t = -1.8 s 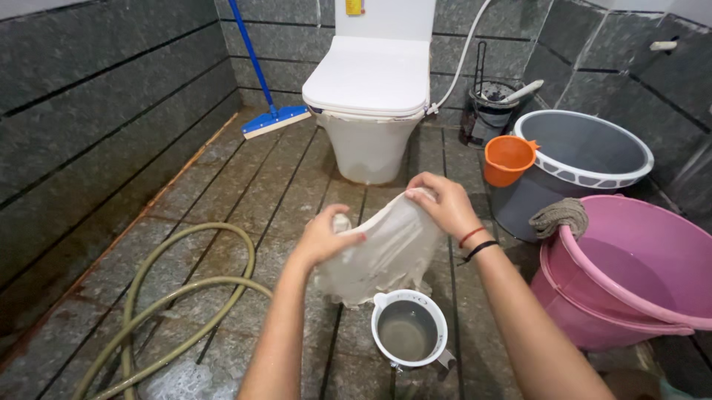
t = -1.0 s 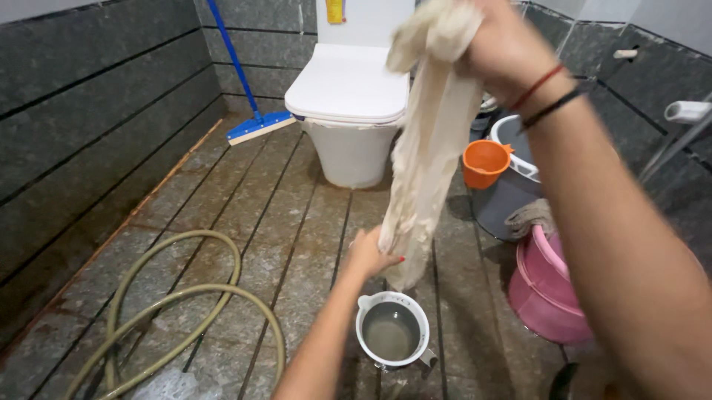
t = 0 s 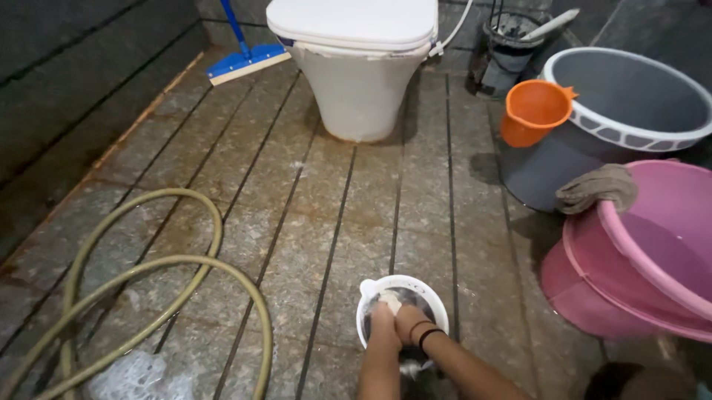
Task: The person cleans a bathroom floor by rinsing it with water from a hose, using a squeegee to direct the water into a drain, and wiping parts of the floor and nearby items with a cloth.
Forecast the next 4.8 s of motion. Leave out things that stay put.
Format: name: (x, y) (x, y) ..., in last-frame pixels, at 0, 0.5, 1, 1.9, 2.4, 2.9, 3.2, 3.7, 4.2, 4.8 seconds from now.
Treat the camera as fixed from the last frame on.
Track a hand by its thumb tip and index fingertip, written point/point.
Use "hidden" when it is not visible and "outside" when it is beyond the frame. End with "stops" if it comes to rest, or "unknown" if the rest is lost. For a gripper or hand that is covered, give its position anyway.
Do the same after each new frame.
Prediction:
off-white cloth: (390, 302) (408, 294) (464, 157) (395, 310) (498, 121) (510, 128) (509, 107) (482, 130) (493, 133) (416, 234)
left hand: (394, 296)/(401, 297) (399, 271)/(404, 277) (421, 256)/(424, 247) (403, 353)/(401, 341) (434, 246)/(436, 243) (353, 269)/(351, 261) (421, 261)/(410, 229) (318, 270)/(315, 256) (463, 181)/(456, 198) (397, 317)/(393, 315)
right hand: (395, 321)/(397, 319) (417, 271)/(412, 272) (510, 33)/(486, 51) (411, 317)/(411, 311) outside outside outside outside outside (402, 312)/(403, 309)

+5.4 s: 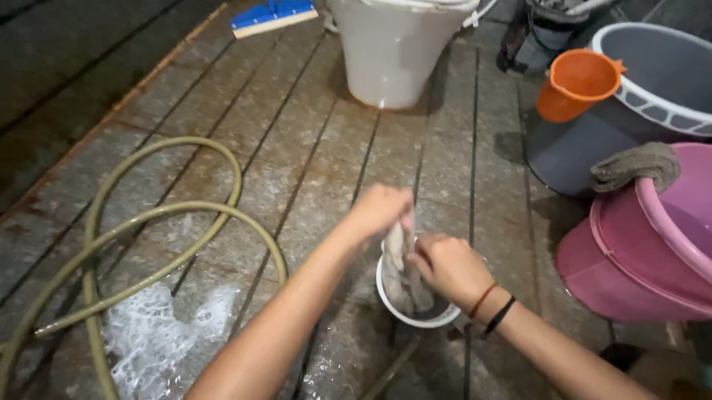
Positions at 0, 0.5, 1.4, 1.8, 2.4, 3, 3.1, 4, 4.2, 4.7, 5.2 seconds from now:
off-white cloth: (398, 261) (296, 162) (360, 248) (303, 248) (323, 244) (331, 244) (336, 241) (386, 205) (448, 123) (416, 225) (406, 266)
grey mug with white rim: (421, 287) (421, 287) (421, 287) (421, 287) (473, 310) (385, 261) (397, 254) (410, 242) stops
olive-green hose: (195, 207) (169, 205) (175, 215) (178, 204) (168, 213) (169, 211) (174, 211) (217, 208) (218, 215) (278, 258) (278, 264)
left hand: (411, 203)/(407, 217) (312, 20)/(319, 52) (369, 223)/(375, 248) (375, 238)/(365, 255) (347, 181)/(336, 199) (352, 176)/(349, 196) (364, 186)/(362, 204) (457, 113)/(435, 114) outside/(510, 16) (443, 172)/(423, 168) (410, 221)/(406, 229)
right hand: (411, 256)/(421, 251) (392, 368)/(390, 346) (338, 326)/(323, 317) (388, 311)/(405, 298) (460, 308)/(474, 289) (394, 296)/(399, 273) (411, 293)/(418, 275) (446, 248)/(426, 260) (476, 207)/(458, 232) (466, 226)/(470, 257) (428, 265)/(437, 295)

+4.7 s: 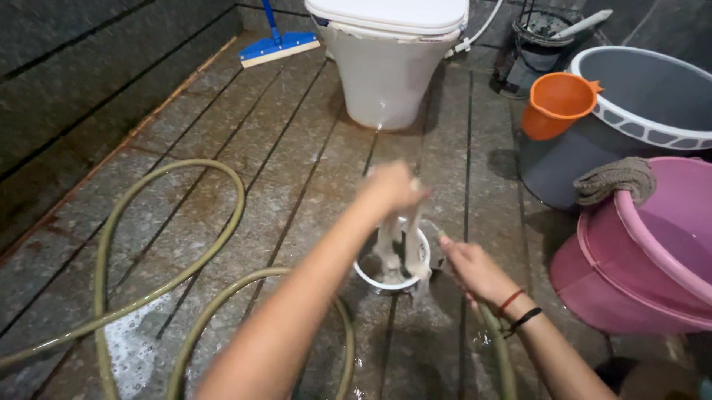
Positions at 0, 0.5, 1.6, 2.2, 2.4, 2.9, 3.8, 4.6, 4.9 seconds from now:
off-white cloth: (398, 239) (393, 279) (424, 209) (394, 265) (388, 263) (377, 258) (377, 258) (377, 258) (398, 258)
left hand: (423, 188)/(406, 184) (397, 235)/(393, 243) (467, 124)/(479, 110) (423, 210)/(427, 216) (399, 213)/(408, 228) (413, 243)/(416, 253) (432, 269)/(434, 276) (428, 265)/(429, 273) (399, 236)/(407, 236)
right hand: (443, 240)/(448, 269) (409, 277)/(418, 306) (448, 231)/(459, 270) (439, 238)/(437, 276) (422, 249)/(414, 286) (426, 254)/(419, 257) (382, 209)/(398, 230) (407, 219)/(408, 241) (427, 270)/(427, 269)

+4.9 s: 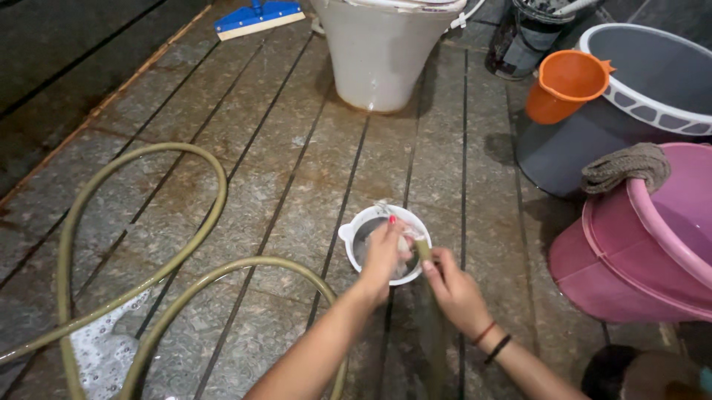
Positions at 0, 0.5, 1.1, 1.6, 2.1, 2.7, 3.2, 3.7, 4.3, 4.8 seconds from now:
off-white cloth: (400, 250) (392, 266) (379, 253) (382, 257) (374, 242) (381, 240) (399, 274) (389, 262) (388, 257) (390, 265)
left hand: (402, 227)/(410, 227) (403, 235)/(414, 231) (399, 261)/(397, 255) (405, 216)/(402, 211) (391, 262)/(391, 256) (391, 250)/(392, 245) (396, 232)/(395, 233) (383, 257)/(382, 253) (389, 260)/(387, 255) (399, 237)/(395, 231)
right hand: (433, 263)/(431, 262) (424, 287)/(413, 279) (418, 282)/(420, 289) (423, 274)/(426, 288) (418, 277)/(424, 290) (413, 281)/(418, 285) (411, 284)/(418, 287) (421, 268)/(410, 278) (421, 275)/(425, 281) (398, 252)/(398, 238)

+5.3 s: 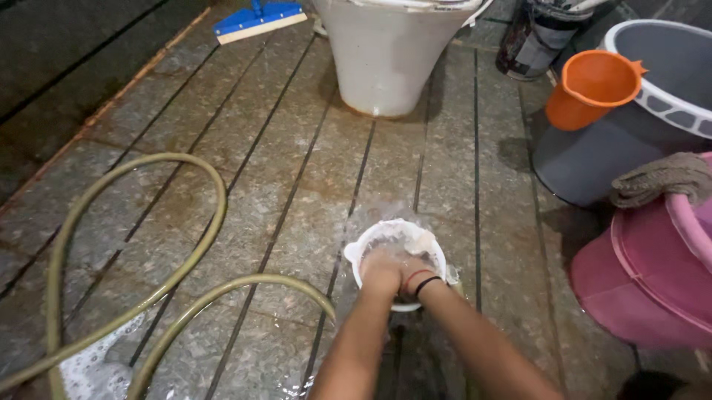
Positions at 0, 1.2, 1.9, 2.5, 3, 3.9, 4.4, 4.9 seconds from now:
off-white cloth: (409, 244) (411, 276) (385, 218) (383, 242) (374, 262) (342, 219) (442, 243) (499, 256)
left hand: (398, 273)/(395, 267) (409, 244)/(407, 243) (307, 245)/(302, 208) (366, 219)/(376, 198) (358, 215)/(369, 233) (277, 125)/(326, 97) (385, 203)/(388, 196) (479, 186)/(474, 178)
right hand: (398, 280)/(402, 272) (414, 266)/(411, 244) (413, 195)/(413, 173) (410, 258)/(403, 235) (359, 282)/(340, 292) (359, 202)/(335, 221) (356, 269)/(356, 260) (488, 247)/(500, 235)

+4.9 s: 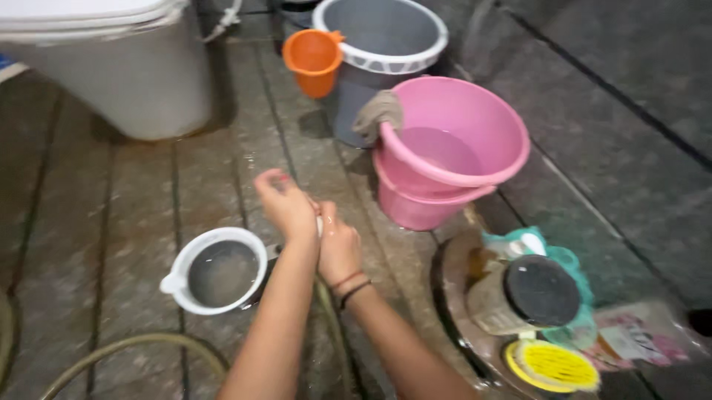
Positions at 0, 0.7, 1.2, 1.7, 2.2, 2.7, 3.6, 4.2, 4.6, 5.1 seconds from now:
off-white cloth: (319, 226) (434, 279) (500, 308) (543, 327) (565, 318) hidden hidden hidden hidden hidden
grey mug with white rim: (220, 272) (220, 272) (220, 272) (220, 272) (220, 272) (240, 261) (164, 298) (21, 368) (169, 228) (187, 226)
left hand: (277, 174)/(272, 169) (465, 216)/(471, 203) (435, 257)/(440, 248) (481, 259)/(475, 236) (414, 235)/(402, 214) (208, 255)/(193, 249) (46, 358)/(47, 329) (24, 337)/(24, 311) (26, 335)/(25, 315) (73, 349)/(68, 345)
right hand: (312, 221)/(318, 207) (432, 283)/(435, 299) (415, 304)/(419, 283) (535, 351)/(557, 321) (541, 305)/(562, 291) (293, 291)/(283, 274) (240, 288)/(229, 265) (129, 354)/(102, 327) (198, 238)/(214, 212) (255, 233)/(259, 209)

